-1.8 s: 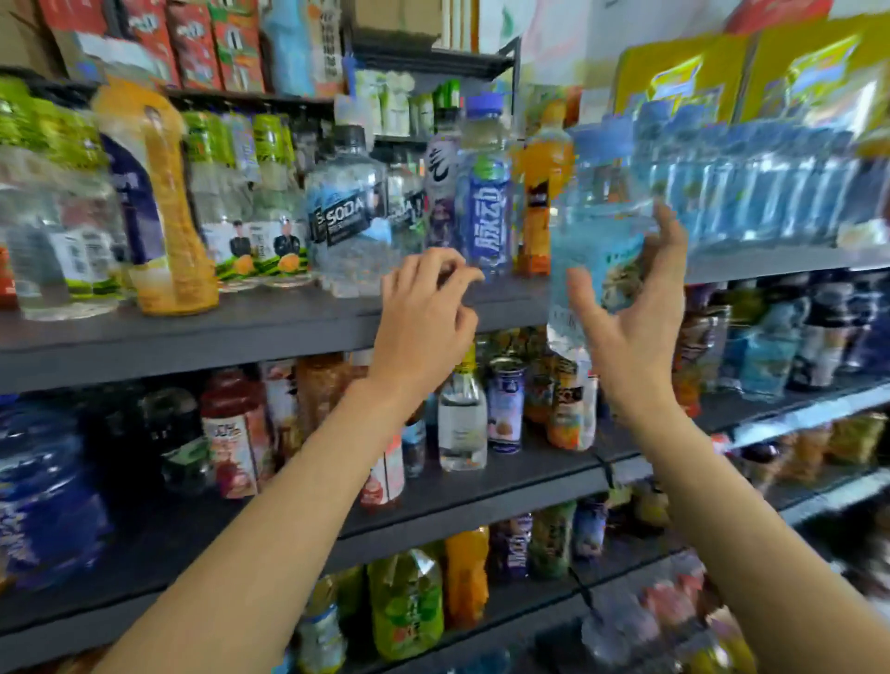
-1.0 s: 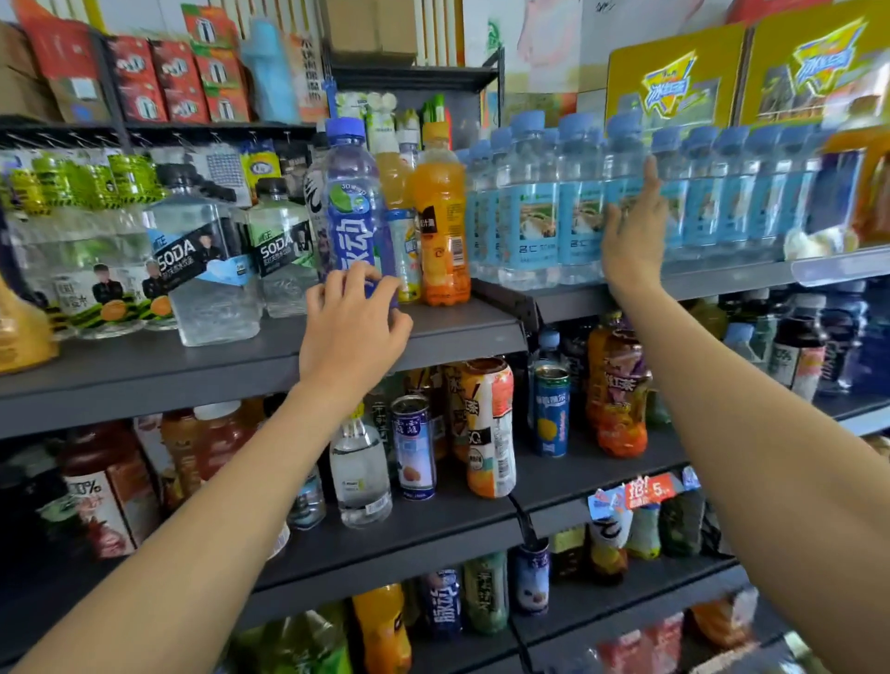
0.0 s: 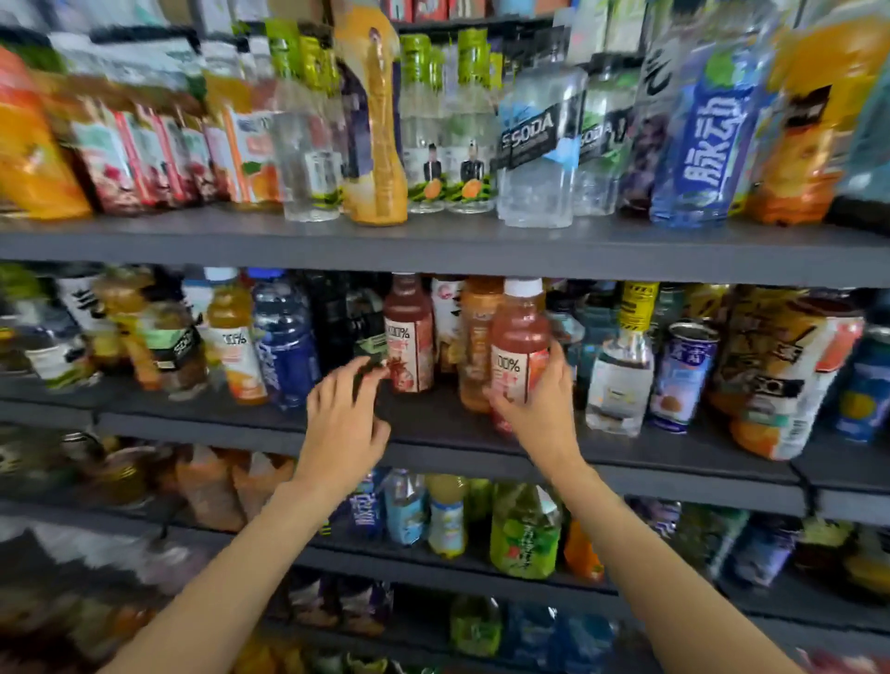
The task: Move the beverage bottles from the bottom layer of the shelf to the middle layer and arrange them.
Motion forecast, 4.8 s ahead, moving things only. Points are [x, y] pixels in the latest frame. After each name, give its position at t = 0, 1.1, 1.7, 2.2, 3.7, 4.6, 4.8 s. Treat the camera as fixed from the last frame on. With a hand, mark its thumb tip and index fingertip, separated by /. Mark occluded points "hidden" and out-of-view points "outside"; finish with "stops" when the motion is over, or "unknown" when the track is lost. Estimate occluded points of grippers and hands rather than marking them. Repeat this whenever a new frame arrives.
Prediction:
pomegranate juice bottle: [519, 354] [263, 116] [272, 116] [286, 128] [286, 128] hidden hidden
pomegranate juice bottle: [407, 335] [407, 335] [407, 335] [396, 322] [224, 125] [217, 134] [217, 134]
left hand: [373, 431]/[376, 382] [155, 265]/[171, 236] [163, 244]/[178, 223] [142, 257]/[157, 228] [111, 256]/[132, 216] [123, 289]/[136, 232] [126, 288]/[136, 231]
right hand: [487, 386]/[547, 340] [171, 152]/[242, 90] [191, 176]/[226, 169] [294, 344]/[303, 318] [117, 132]/[150, 42] [244, 368]/[295, 321] [252, 364]/[316, 310]

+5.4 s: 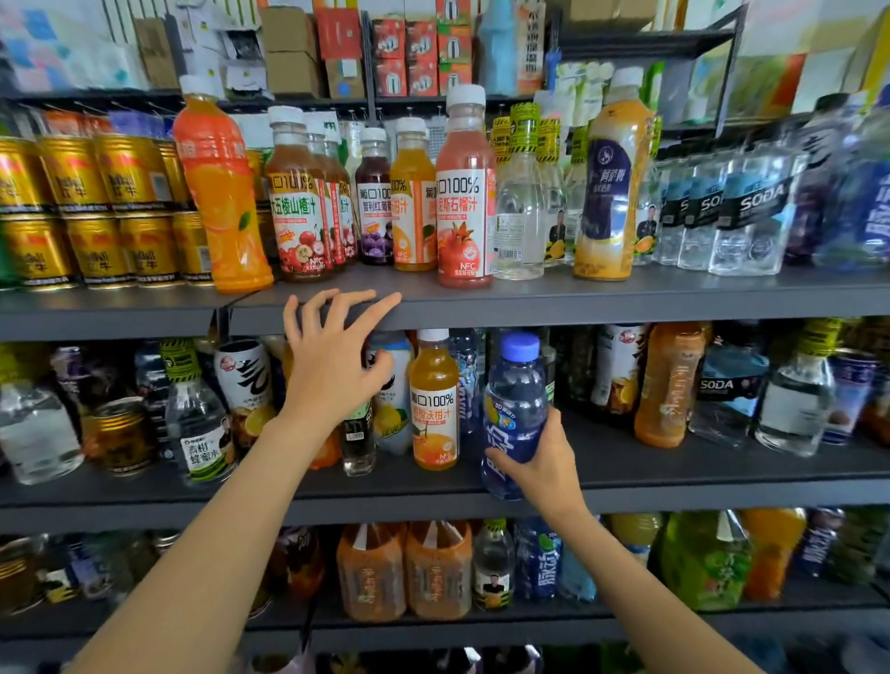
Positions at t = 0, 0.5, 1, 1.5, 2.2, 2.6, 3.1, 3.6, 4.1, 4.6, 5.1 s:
blue Mizone drink bottle: [515, 414] [509, 443] [394, 442] [469, 450] outside outside outside outside outside outside outside
blue Mizone drink bottle: [466, 378] [466, 378] [466, 378] [538, 386] outside outside outside outside stops
left hand: [382, 347]/[391, 298] [498, 462]/[493, 417] [414, 433]/[384, 407] [504, 437]/[439, 414] outside outside outside outside outside outside outside
right hand: [486, 452]/[527, 406] [501, 510]/[520, 416] [470, 386]/[491, 367] [482, 417]/[503, 378] outside outside outside outside outside outside outside

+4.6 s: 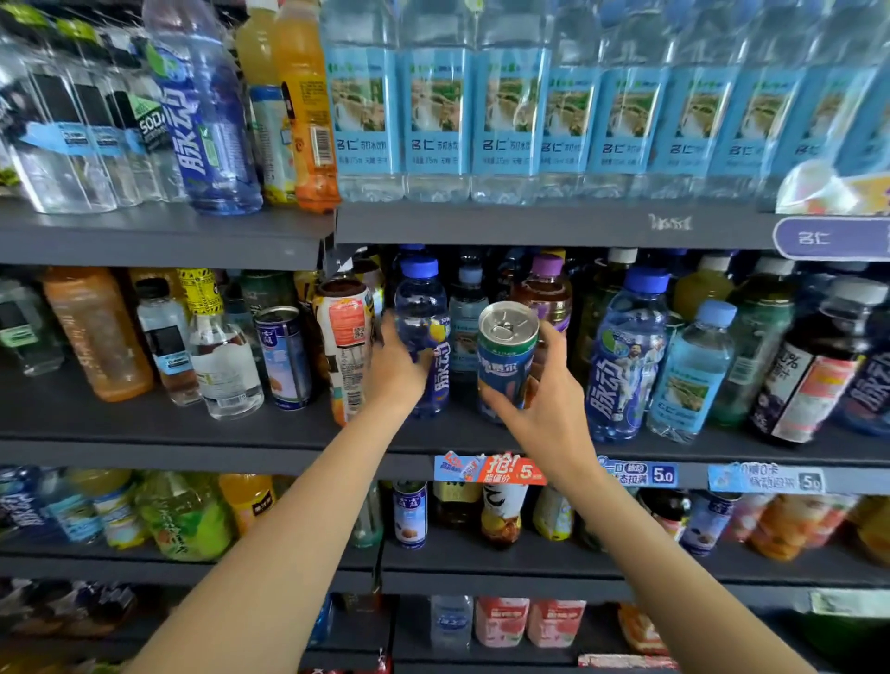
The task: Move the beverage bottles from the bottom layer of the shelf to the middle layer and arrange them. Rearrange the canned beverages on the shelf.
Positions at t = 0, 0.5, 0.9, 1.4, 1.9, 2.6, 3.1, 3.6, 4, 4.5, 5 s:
blue can with lemon picture: [505, 361] [200, 418] outside outside outside outside outside outside outside outside outside
blue-purple almond milk can: [284, 357] [284, 357] [270, 353] outside outside outside outside outside outside outside outside
left hand: [429, 346]/[383, 310] [213, 403]/[213, 373] outside outside outside outside outside outside outside outside outside
right hand: [480, 388]/[525, 319] [248, 389]/[259, 343] [261, 373]/[276, 335] outside outside outside outside outside outside outside outside

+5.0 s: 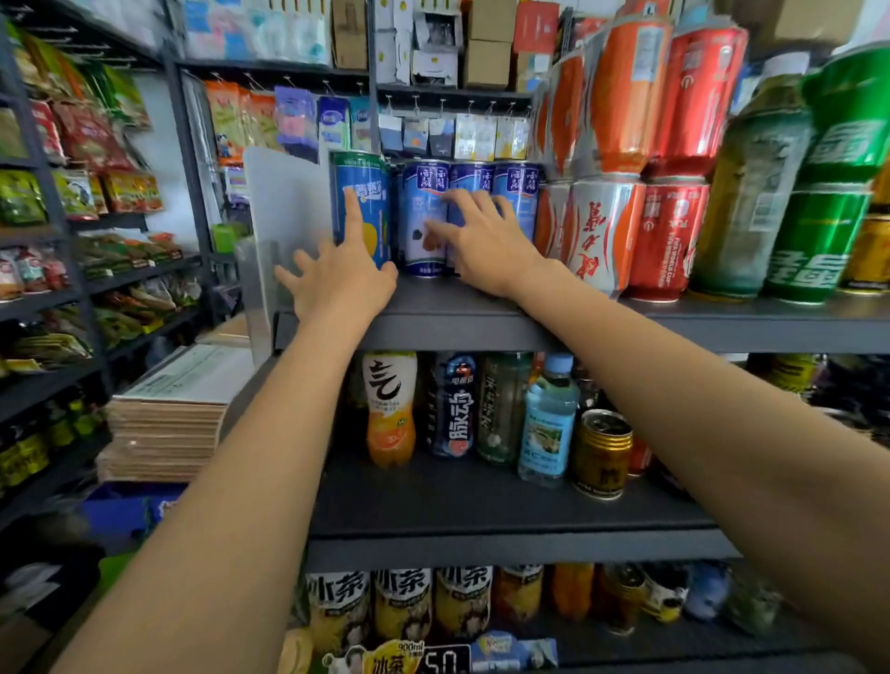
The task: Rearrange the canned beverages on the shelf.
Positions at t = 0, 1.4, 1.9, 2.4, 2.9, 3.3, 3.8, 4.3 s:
blue can with lemon picture: [360, 208] [378, 227] [378, 227] [378, 227] hidden hidden hidden hidden
white-label orange sparkling drink bottle: [389, 407] [425, 415] [441, 437] [441, 437] [441, 437] hidden hidden hidden
light-blue-label water bottle: [548, 421] [549, 422] [635, 478] [761, 503] outside outside outside outside
left hand: [391, 259]/[346, 188] [459, 453]/[404, 432] [544, 522]/[518, 450] [631, 496]/[608, 437] [817, 487]/[803, 443] outside outside outside
right hand: [453, 239]/[430, 210] [542, 430]/[562, 356] [624, 509]/[659, 407] [740, 506]/[775, 399] outside outside outside outside

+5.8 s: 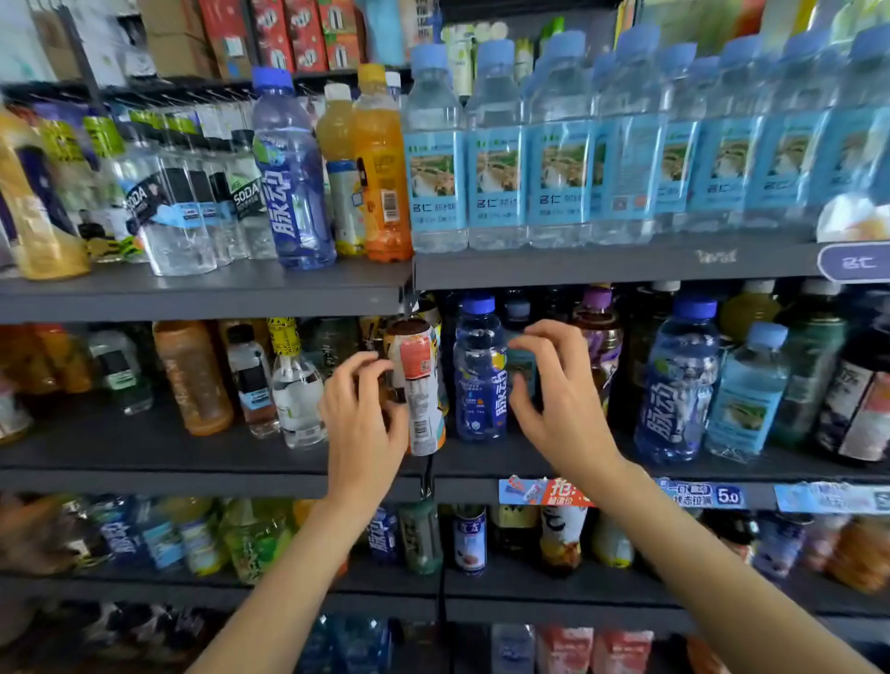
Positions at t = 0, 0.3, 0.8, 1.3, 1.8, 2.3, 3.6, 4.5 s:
light-blue-label water bottle: [519, 347] [519, 347] [517, 347] [516, 347] [521, 368] [622, 327] [698, 156] [698, 156]
purple-capped iced tea bottle: [597, 341] [597, 341] [597, 341] [597, 341] [597, 341] [597, 341] [606, 362] [591, 368]
left hand: [392, 396]/[390, 362] [362, 439]/[358, 401] [405, 453]/[404, 410] [435, 481]/[452, 428] [438, 473]/[467, 418] [481, 392]/[502, 355] [609, 409]/[616, 340] [601, 457]/[610, 392]
right hand: [517, 372]/[513, 340] [456, 391]/[507, 369] [472, 405]/[512, 394] [511, 369]/[534, 356] [503, 398]/[529, 381] [577, 371]/[625, 322] [652, 398]/[711, 336] [659, 417]/[707, 348]

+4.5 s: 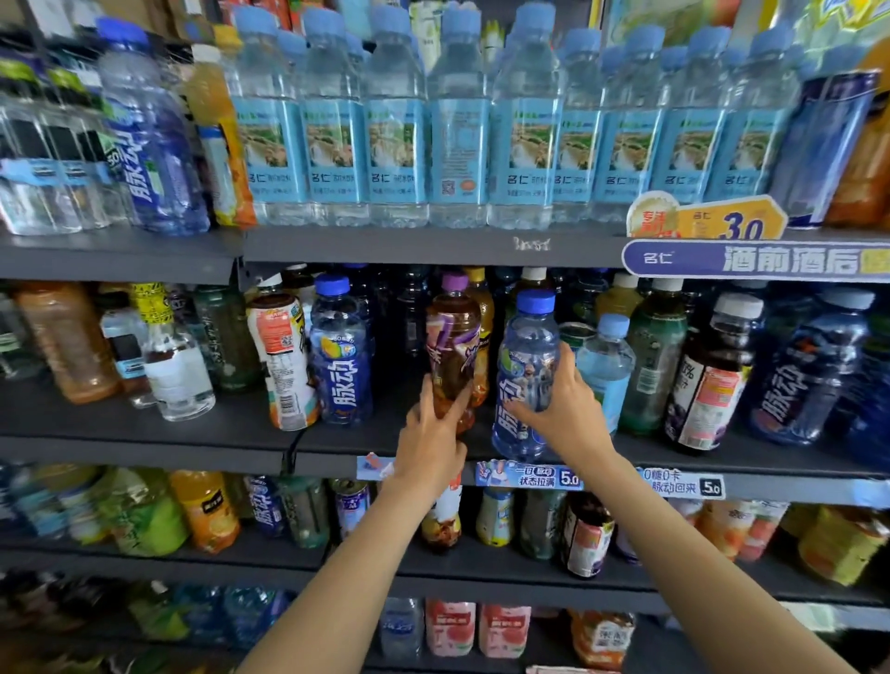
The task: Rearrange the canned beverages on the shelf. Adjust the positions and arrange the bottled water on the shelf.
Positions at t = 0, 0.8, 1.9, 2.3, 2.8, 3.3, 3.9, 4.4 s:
blue Mizone drink bottle: [527, 375] [446, 380] [400, 325] stops
light-blue-label water bottle: [605, 372] [605, 372] [605, 372] [605, 372] [573, 391] [668, 61] [585, 132] [585, 132]
purple-capped iced tea bottle: [453, 350] [454, 288] [456, 349] [464, 335] stops
left hand: [455, 435]/[470, 374] [423, 427]/[419, 380] [413, 406]/[408, 358] [440, 387]/[429, 352] [526, 354]/[542, 326] [551, 239]/[549, 212] [541, 276]/[545, 226] [524, 414]/[531, 370]
right hand: [504, 399]/[559, 335] [432, 433]/[466, 397] [443, 398]/[473, 377] [508, 386]/[534, 352] [553, 404]/[586, 331] [649, 13]/outside [630, 193]/[623, 148] [578, 386]/[589, 326]

